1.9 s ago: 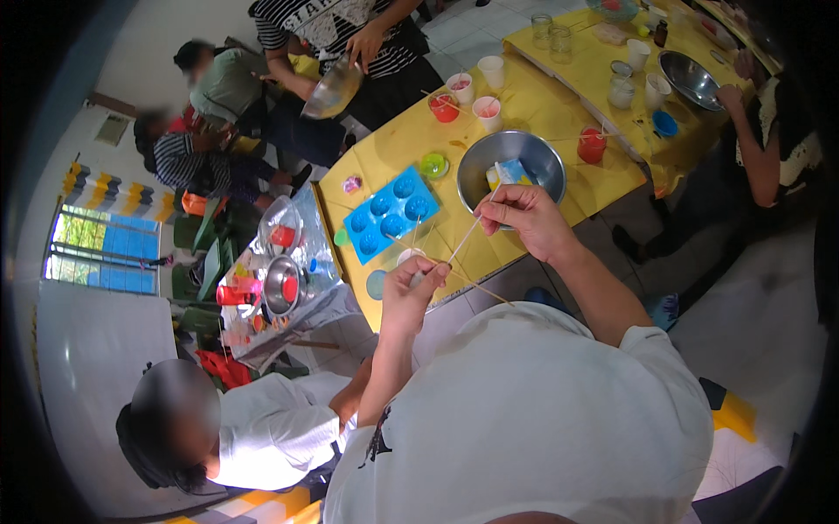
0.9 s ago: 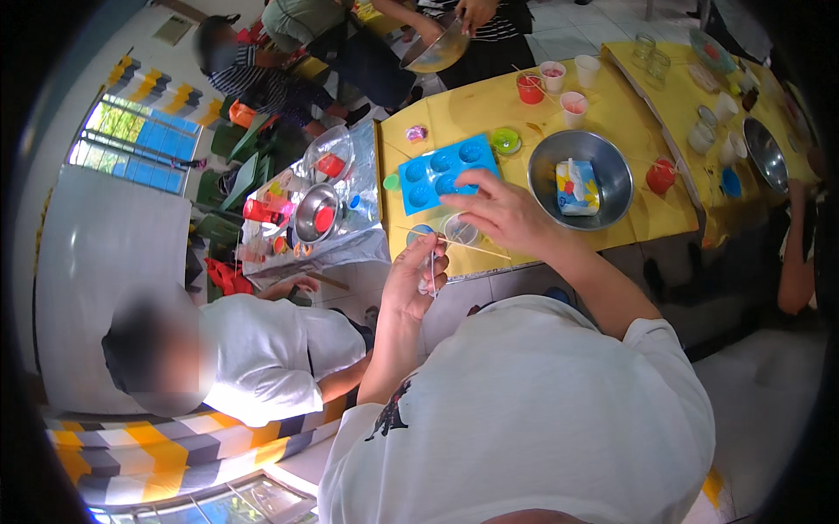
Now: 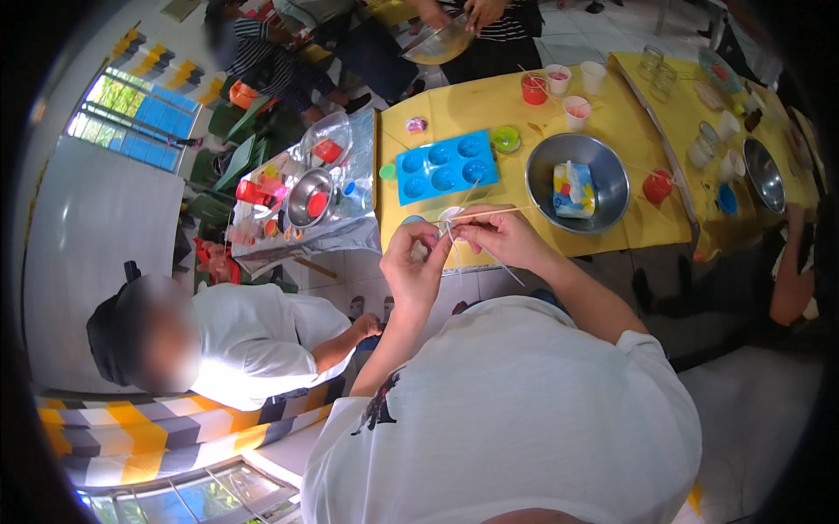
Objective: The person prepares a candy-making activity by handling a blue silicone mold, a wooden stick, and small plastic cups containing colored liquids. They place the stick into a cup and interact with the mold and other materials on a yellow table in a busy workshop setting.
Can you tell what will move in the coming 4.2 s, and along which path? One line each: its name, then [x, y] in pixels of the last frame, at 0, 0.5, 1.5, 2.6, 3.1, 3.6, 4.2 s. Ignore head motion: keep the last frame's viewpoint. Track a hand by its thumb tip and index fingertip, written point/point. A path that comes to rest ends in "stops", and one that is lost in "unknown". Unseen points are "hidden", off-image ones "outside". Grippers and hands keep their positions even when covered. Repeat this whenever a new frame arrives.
thin wooden stick: [459, 217] [484, 218] [459, 201] [478, 212] [424, 193] [387, 194] [413, 213]
white wick string: [454, 242] [468, 220] [487, 233] [483, 253] [480, 234] [436, 219] [443, 236]
crumpled white tissue: [418, 252] [415, 246] [408, 230] [416, 249] [380, 228] hidden hidden
left hand: [448, 237]/[438, 227] [470, 229]/[464, 225] [446, 221]/[434, 224] [450, 239]/[435, 245] [412, 217]/[403, 222] [379, 212]/[372, 213] [408, 228]/[403, 226]
right hand: [461, 232]/[454, 232] [487, 239]/[485, 235] [536, 250]/[524, 246] [518, 276]/[506, 277] [551, 250]/[545, 245] [505, 224]/[500, 219] [488, 245]/[486, 242]

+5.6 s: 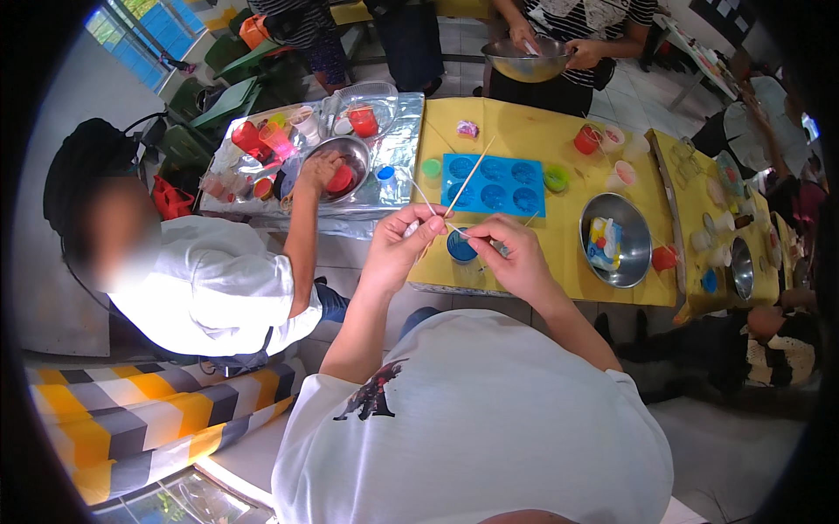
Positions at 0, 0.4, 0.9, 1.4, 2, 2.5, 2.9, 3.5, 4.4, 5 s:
thin wooden stick: [452, 206] [491, 229] [526, 305] [551, 244] [518, 201] [561, 255] [572, 261] [574, 252] [636, 275] [648, 287]
white wick string: [442, 220] [483, 233] [534, 297] [528, 256] [546, 246] [546, 243] [551, 231] [570, 223] [630, 275] [625, 291]
crumpled white tissue: [412, 229] [433, 238] [462, 249] [491, 261] [474, 231] [521, 260] [518, 265] hidden hidden hidden
left hand: [437, 220]/[442, 215] [470, 243]/[472, 235] [495, 292]/[508, 289] [520, 255]/[524, 250] [493, 223]/[494, 210] [544, 262]/[545, 253] [540, 269]/[548, 265] [547, 271]/[573, 261] [621, 269]/[615, 263] [636, 288]/[639, 286]
right hand: [472, 245]/[472, 235] [506, 250]/[506, 241] [552, 294]/[549, 289] [534, 274]/[525, 272] [571, 271]/[560, 273] [573, 274]/[571, 266] [567, 266]/[564, 260] [586, 264]/[578, 264] [641, 290]/[636, 284] [648, 296]/[648, 292]

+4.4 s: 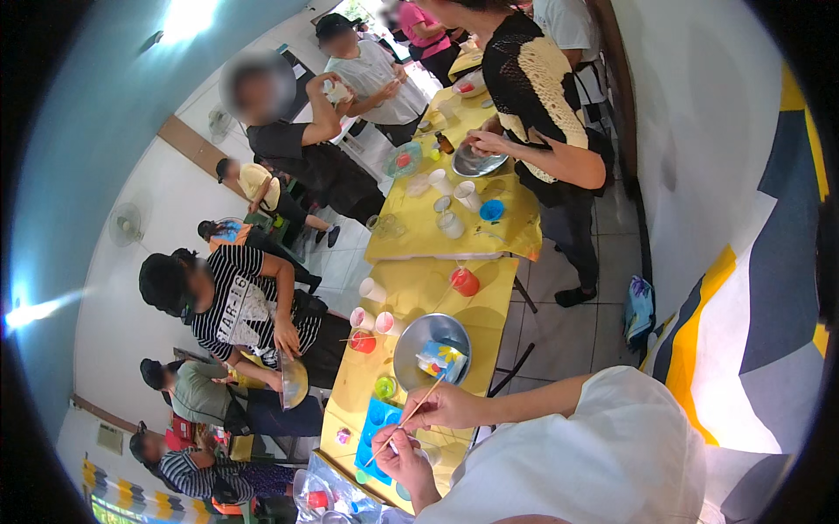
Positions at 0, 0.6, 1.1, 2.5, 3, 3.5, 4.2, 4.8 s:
thin wooden stick: [404, 421] [421, 402] [440, 415] [426, 385] [426, 393] [412, 412] [358, 486] [378, 503]
white wick string: [401, 428] [418, 430] [432, 430] [410, 413] [418, 412] [414, 424] [398, 479] [418, 474]
crumpled white tissue: hidden hidden hidden hidden hidden [401, 449] outside hidden
left hand: [397, 433]/[397, 432] [419, 416]/[416, 415] [437, 430]/[438, 430] [409, 430]/[398, 423] [418, 419]/[412, 414] [411, 429]/[412, 430] [361, 505]/[360, 506] [397, 502]/[396, 503]
right hand: [407, 429]/[406, 427] [427, 405]/[426, 402] [443, 424]/[443, 425] [423, 397]/[421, 396] [424, 408]/[425, 408] [420, 423]/[418, 421] [439, 453]/[439, 454] [438, 448]/[436, 450]

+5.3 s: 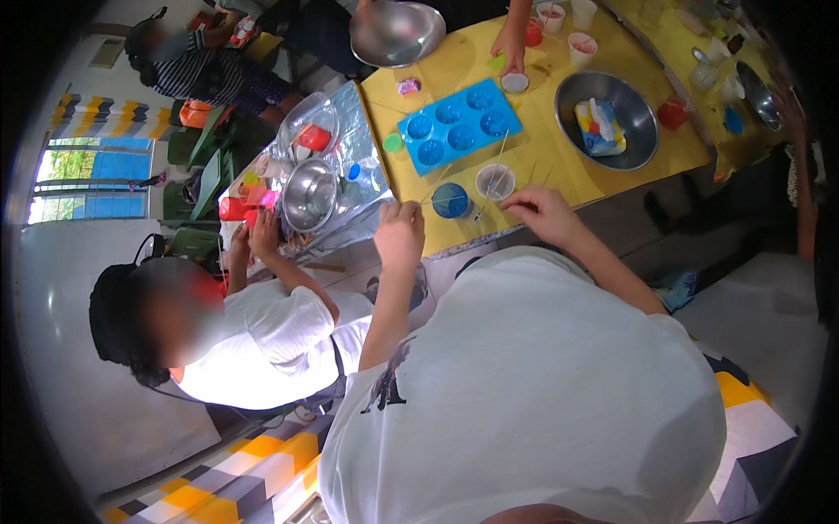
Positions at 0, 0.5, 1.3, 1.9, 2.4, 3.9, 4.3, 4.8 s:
thin wooden stick: [426, 194] [452, 223] [442, 210] [390, 250] [407, 266] hidden hidden hidden
white wick string: [465, 204] [442, 243] [602, 140] [569, 153] [544, 163] [484, 184] [397, 240] hidden
crumpled white tissue: hidden hidden hidden hidden hidden [415, 252] [378, 250] hidden
left hand: [416, 211]/[414, 211] [437, 250]/[432, 240] [427, 239]/[426, 237] [405, 260]/[406, 264] [420, 278]/[422, 283] [424, 232]/[425, 227] [388, 230]/[394, 227] [433, 199]/[423, 196]
right hand: [511, 210]/[505, 205] [462, 247]/[459, 238] [629, 156]/[624, 155] [556, 196]/[563, 196] [548, 194]/[555, 191] [495, 209]/[499, 201] [422, 267]/[430, 261] [503, 273]/[511, 268]

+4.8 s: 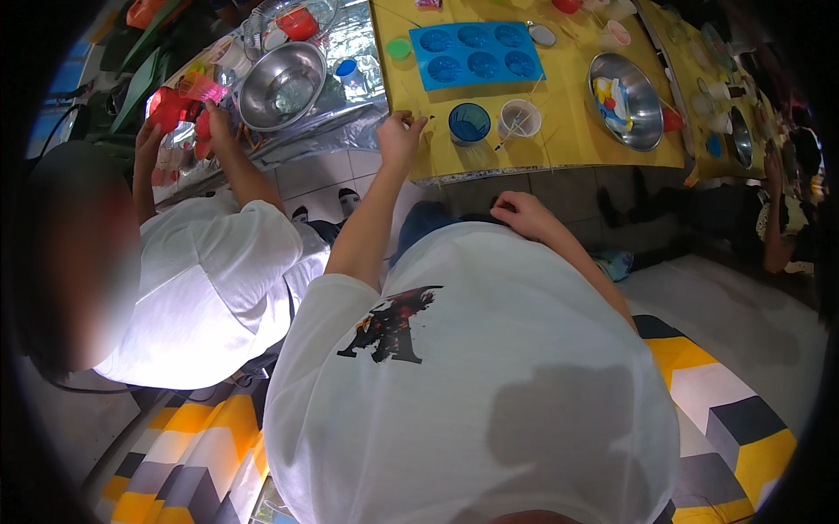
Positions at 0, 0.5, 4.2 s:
left hand: [423, 120]/[409, 116] [427, 146]/[416, 147] unknown
right hand: [493, 213]/[499, 210] [543, 244]/[548, 245] [580, 219]/[578, 222]

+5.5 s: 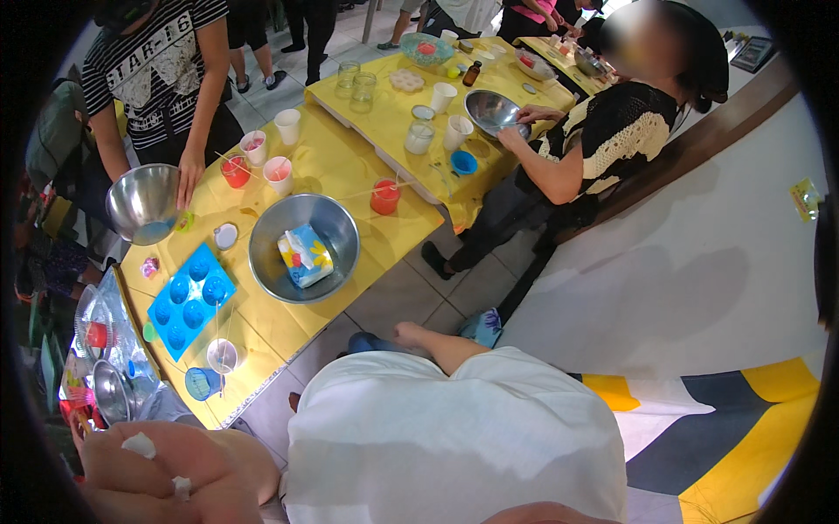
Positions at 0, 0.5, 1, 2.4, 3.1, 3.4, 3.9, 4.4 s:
crumpled white tissue: [157, 464] [135, 491] outside [174, 480] [154, 522] [156, 480] [217, 440] hidden
right hand: [398, 342]/[398, 341] [396, 341]/[396, 340] [400, 341]/[401, 341] [396, 310]/[399, 307] [304, 283]/[291, 247] [309, 286]/[293, 245] [301, 285]/[287, 247] [383, 264]/[375, 245]

